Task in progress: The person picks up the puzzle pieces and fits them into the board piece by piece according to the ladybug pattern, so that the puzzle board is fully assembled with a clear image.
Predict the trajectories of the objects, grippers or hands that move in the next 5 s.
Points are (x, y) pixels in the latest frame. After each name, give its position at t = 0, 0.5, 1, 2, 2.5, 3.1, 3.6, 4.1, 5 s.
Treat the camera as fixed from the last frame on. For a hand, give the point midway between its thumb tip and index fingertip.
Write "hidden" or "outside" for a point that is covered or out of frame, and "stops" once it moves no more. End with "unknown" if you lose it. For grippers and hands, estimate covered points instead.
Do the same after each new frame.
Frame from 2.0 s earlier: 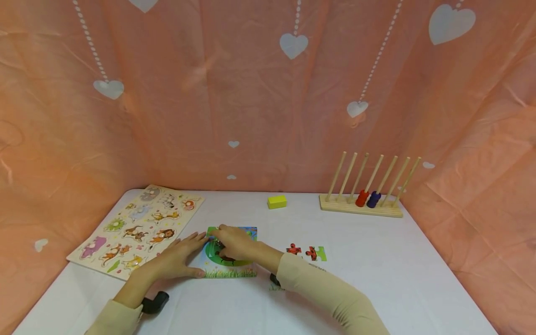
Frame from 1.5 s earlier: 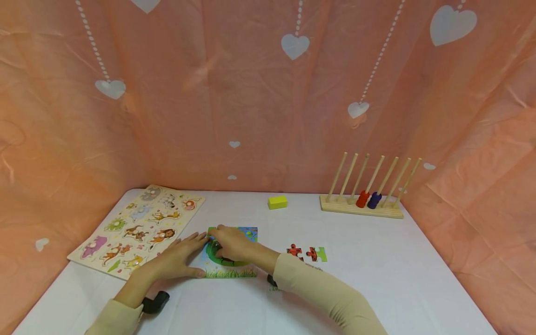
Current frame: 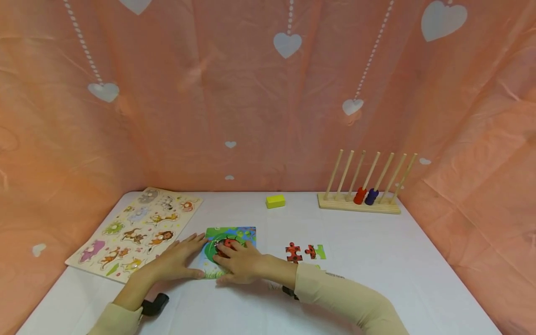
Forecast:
red spotted puzzle piece: (293, 252) (293, 252) (293, 252) (292, 250) (294, 248) (270, 238) (245, 241) (238, 244) (227, 248)
right hand: (210, 271) (227, 249) (284, 251) (288, 253) (289, 249) (266, 235) (241, 239) (233, 247) (220, 252)

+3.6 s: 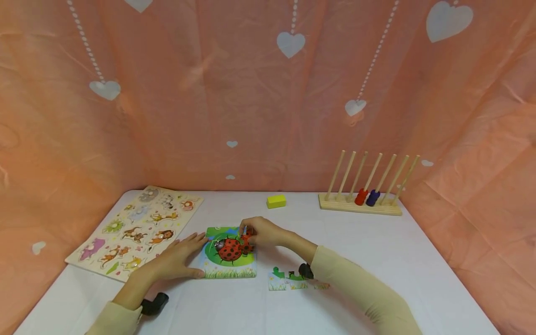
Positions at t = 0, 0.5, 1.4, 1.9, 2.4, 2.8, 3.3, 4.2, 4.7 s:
red spotted puzzle piece: (246, 241) (239, 245) (228, 248) (227, 248) (228, 250) stops
right hand: (241, 239) (234, 247) (220, 251) (219, 251) (220, 257) (222, 266) (223, 266) (223, 268) (226, 262)

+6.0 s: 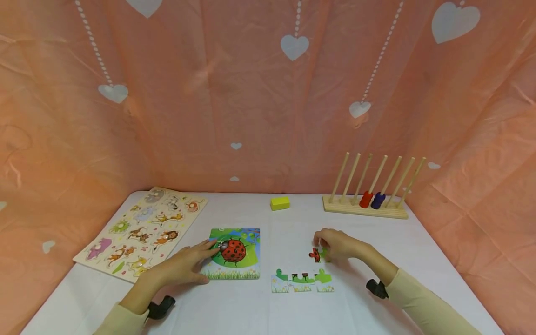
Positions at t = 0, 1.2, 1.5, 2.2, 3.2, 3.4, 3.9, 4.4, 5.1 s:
red and green puzzle piece: (319, 255) (320, 253) (320, 253) (318, 251) (256, 244) (248, 246) (248, 247) (249, 249) (251, 251)
right hand: (317, 255) (318, 255) (317, 255) (313, 251) (251, 242) (243, 244) (240, 248) (240, 250) (249, 253)

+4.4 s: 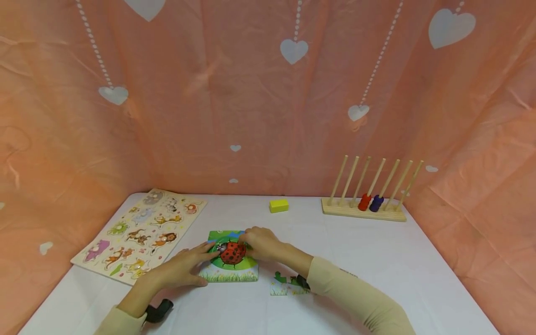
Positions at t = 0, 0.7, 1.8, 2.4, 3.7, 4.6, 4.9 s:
right hand: (239, 252) (247, 255) (242, 270) (249, 266) (272, 285) stops

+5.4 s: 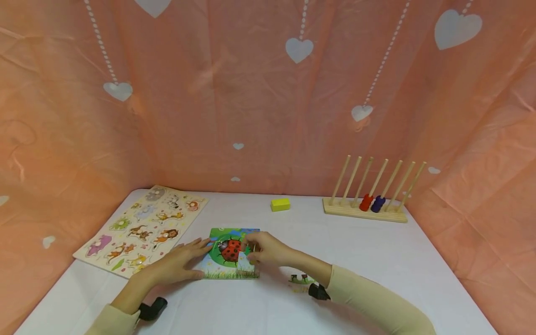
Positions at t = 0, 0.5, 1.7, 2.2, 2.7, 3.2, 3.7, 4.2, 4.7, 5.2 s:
leaf and grass corner puzzle piece: (248, 261) (223, 255) (214, 262) (215, 263) stops
right hand: (241, 257) (220, 251) (212, 257) (213, 260) (214, 260) (214, 261) (214, 272) (207, 285) stops

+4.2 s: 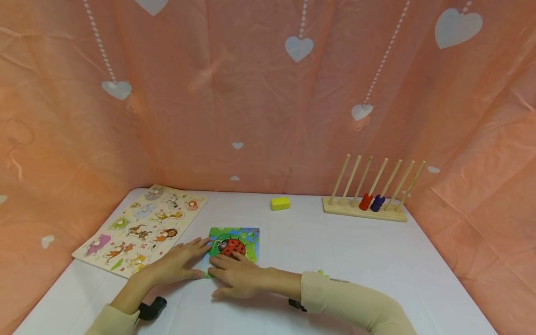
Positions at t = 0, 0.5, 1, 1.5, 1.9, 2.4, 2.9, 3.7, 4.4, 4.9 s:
leaf and grass edge puzzle piece: hidden (299, 280) (299, 280) (299, 280) (299, 280) (299, 280) (298, 281) (298, 281) (278, 276) (237, 263)
right hand: (206, 284) (207, 289) (208, 288) (214, 285) (258, 282) (290, 277) (292, 279) (295, 283) (270, 271) (235, 257)

